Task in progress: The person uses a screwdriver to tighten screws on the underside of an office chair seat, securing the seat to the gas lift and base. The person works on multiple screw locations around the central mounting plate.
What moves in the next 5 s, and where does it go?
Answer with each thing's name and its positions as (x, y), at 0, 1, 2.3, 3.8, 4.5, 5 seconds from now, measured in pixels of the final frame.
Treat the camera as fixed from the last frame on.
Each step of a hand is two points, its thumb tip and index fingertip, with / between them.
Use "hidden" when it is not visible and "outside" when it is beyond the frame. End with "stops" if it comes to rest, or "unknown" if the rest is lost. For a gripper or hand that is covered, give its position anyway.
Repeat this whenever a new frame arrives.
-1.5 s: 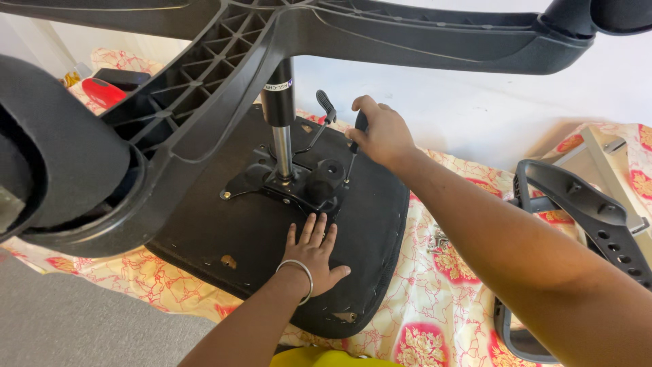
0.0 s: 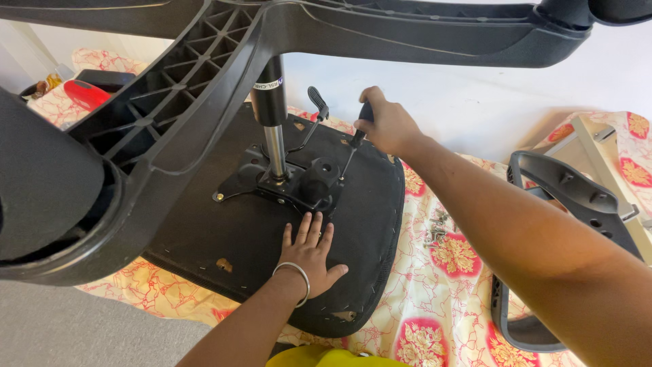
right hand: (358, 123)/(368, 101) (378, 122)/(382, 101) (368, 121)/(376, 103) (360, 113)/(363, 84) (350, 114)/(363, 90) (358, 118)/(369, 93)

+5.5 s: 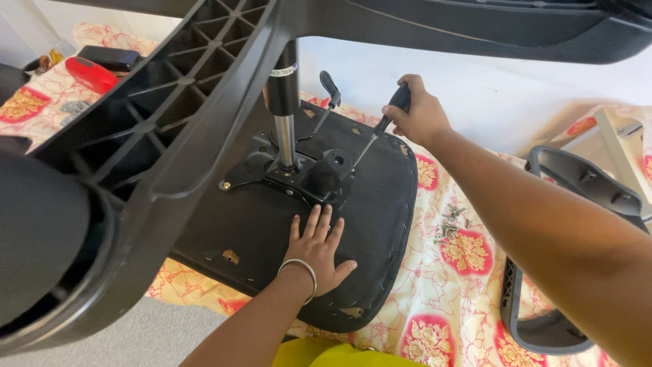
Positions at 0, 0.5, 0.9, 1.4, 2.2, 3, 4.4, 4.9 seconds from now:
black-handled screwdriver: (382, 124) (393, 130) (406, 140) (425, 147) (457, 205) (448, 267) (411, 213) (501, 200)
black office chair seat with gas lift and wheeled base: (288, 167) (288, 167) (292, 168) (269, 160) (261, 145) (284, 163) (289, 172) (289, 177)
left hand: (351, 264)/(337, 218) (307, 151)/(266, 145) (308, 86)/(286, 90) (286, 71)/(264, 68) (253, 34)/(246, 34) (302, 85)/(288, 82) (318, 113)/(304, 105) (316, 113)/(302, 105)
right hand: (389, 111)/(403, 87) (401, 119)/(425, 100) (422, 126)/(448, 110) (447, 132)/(473, 115) (435, 142)/(441, 146) (433, 218)/(436, 213) (377, 210)/(418, 165) outside/(585, 111)

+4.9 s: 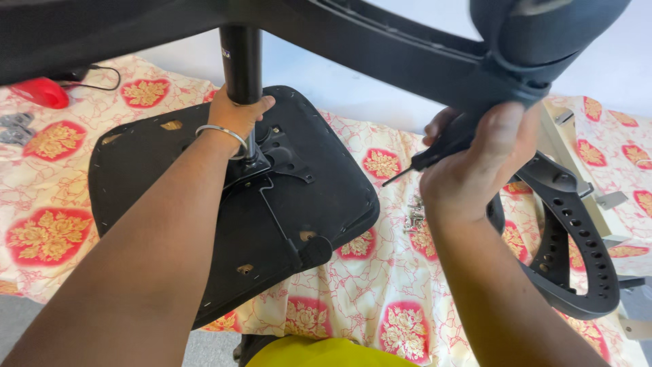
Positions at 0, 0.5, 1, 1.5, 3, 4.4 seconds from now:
black-handled screwdriver: (426, 158) (394, 172) (380, 190) (356, 237) (341, 216) (343, 217)
left hand: (272, 101)/(258, 94) (267, 132)/(244, 103) (250, 215)/(210, 182) (244, 211)/(212, 185) (227, 208)/(211, 187) (227, 211)/(213, 191)
right hand: (521, 117)/(484, 81) (412, 114)/(415, 115) (405, 180)/(412, 174) (360, 263)/(365, 227) (343, 234)/(341, 205) (348, 236)/(343, 207)

